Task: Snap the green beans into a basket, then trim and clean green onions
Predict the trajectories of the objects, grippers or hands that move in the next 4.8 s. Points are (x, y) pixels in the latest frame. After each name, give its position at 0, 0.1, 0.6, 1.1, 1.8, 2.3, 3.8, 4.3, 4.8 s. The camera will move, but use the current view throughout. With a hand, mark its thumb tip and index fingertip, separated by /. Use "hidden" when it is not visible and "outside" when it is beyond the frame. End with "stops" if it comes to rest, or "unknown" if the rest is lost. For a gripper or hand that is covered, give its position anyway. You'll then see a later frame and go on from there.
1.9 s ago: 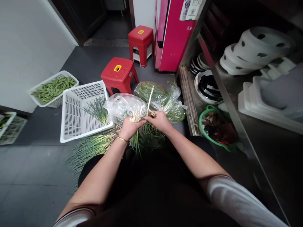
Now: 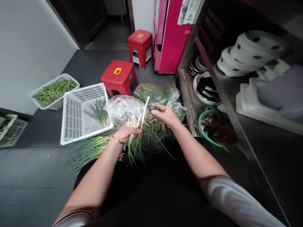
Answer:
bunch of peeled green onions: (134, 134) (137, 135) (135, 132) (133, 134) (139, 132) (141, 129) (136, 131) (138, 134) (143, 141)
left hand: (144, 132)/(144, 129) (146, 133)/(145, 129) (145, 126)/(142, 123) (144, 130)/(141, 127) (149, 127)/(146, 125) (148, 125)/(145, 126) (147, 128)/(143, 126) (148, 129)/(147, 125) (154, 141)/(152, 135)
right hand: (150, 112)/(150, 111) (148, 115)/(149, 116) (154, 109)/(155, 113) (157, 108)/(159, 109) (151, 105)/(150, 109) (146, 111)/(147, 117) (146, 117)/(145, 121) (149, 111)/(147, 110) (141, 120)/(139, 117)

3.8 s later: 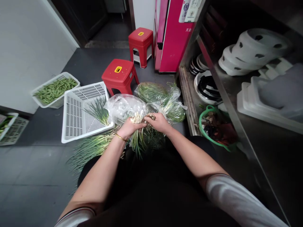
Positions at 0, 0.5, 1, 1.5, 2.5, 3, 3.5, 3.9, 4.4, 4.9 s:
bunch of peeled green onions: (137, 130) (139, 132) (144, 140) (140, 131) (140, 129) (135, 129) (136, 130) (137, 130) (138, 130) (134, 132)
left hand: (147, 126)/(143, 124) (149, 128)/(147, 124) (154, 140)/(153, 134) (150, 127)/(145, 126) (150, 124)/(144, 124) (144, 119)/(138, 121) (146, 122)/(141, 122) (148, 125)/(144, 124) (148, 125)/(143, 126) (144, 127)/(140, 126)
right hand: (147, 116)/(146, 120) (150, 109)/(148, 109) (142, 119)/(140, 115) (157, 98)/(157, 105) unknown

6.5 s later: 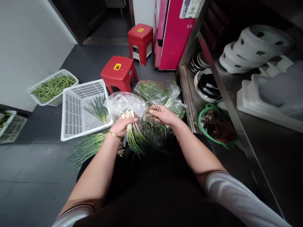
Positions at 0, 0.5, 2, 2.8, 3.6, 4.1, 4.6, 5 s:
left hand: (139, 120)/(136, 119) (137, 118)/(132, 120) (147, 122)/(141, 120) (142, 129)/(137, 127) (139, 120)/(136, 120) (139, 116)/(132, 115) (143, 118)/(140, 115) (146, 123)/(142, 121)
right hand: (149, 110)/(148, 112) (155, 107)/(152, 106) (144, 117)/(148, 121) (170, 102)/(172, 101) (148, 106)/(153, 111) (137, 121)/(139, 123) (144, 114)/(147, 117) (146, 111)/(148, 113)

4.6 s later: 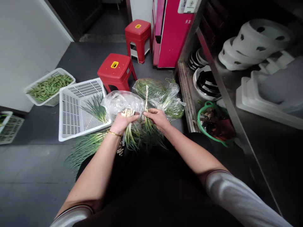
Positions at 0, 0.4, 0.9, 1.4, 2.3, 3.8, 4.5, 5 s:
bunch of peeled green onions: (129, 126) (134, 129) (132, 128) (134, 128) (130, 130) (110, 124) (88, 129) (126, 128)
left hand: (141, 117)/(138, 115) (144, 122)/(140, 121) (141, 122)/(137, 121) (141, 123)/(139, 123) (138, 126)/(135, 125) (92, 112)/(94, 112) (60, 119)/(65, 117) (136, 117)/(132, 116)
right hand: (142, 114)/(144, 116) (144, 110)/(145, 112) (169, 93)/(167, 97) (142, 117)/(147, 120) (162, 100)/(164, 102) (130, 132)/(129, 128) (178, 89)/(174, 92) (146, 104)/(148, 104)

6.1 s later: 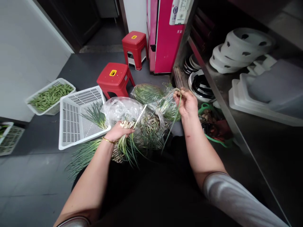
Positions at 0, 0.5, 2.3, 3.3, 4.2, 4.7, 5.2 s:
bunch of peeled green onions: (125, 137) (127, 136) outside (88, 123) stops
left hand: (136, 131)/(130, 131) (139, 131)/(136, 128) (11, 91)/(10, 91) unknown
right hand: (176, 92)/(176, 91) (142, 112)/(144, 113) (140, 141)/(137, 139) (143, 147)/(141, 146) (148, 155)/(148, 154) (149, 156)/(148, 156) unknown

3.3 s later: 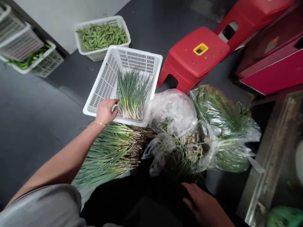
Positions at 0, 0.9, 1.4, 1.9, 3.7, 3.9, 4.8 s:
bunch of untrimmed green onions: hidden hidden hidden (112, 150) hidden outside hidden
right hand: (187, 201)/(180, 188) (182, 208)/(177, 199) (180, 207)/(177, 201) unknown

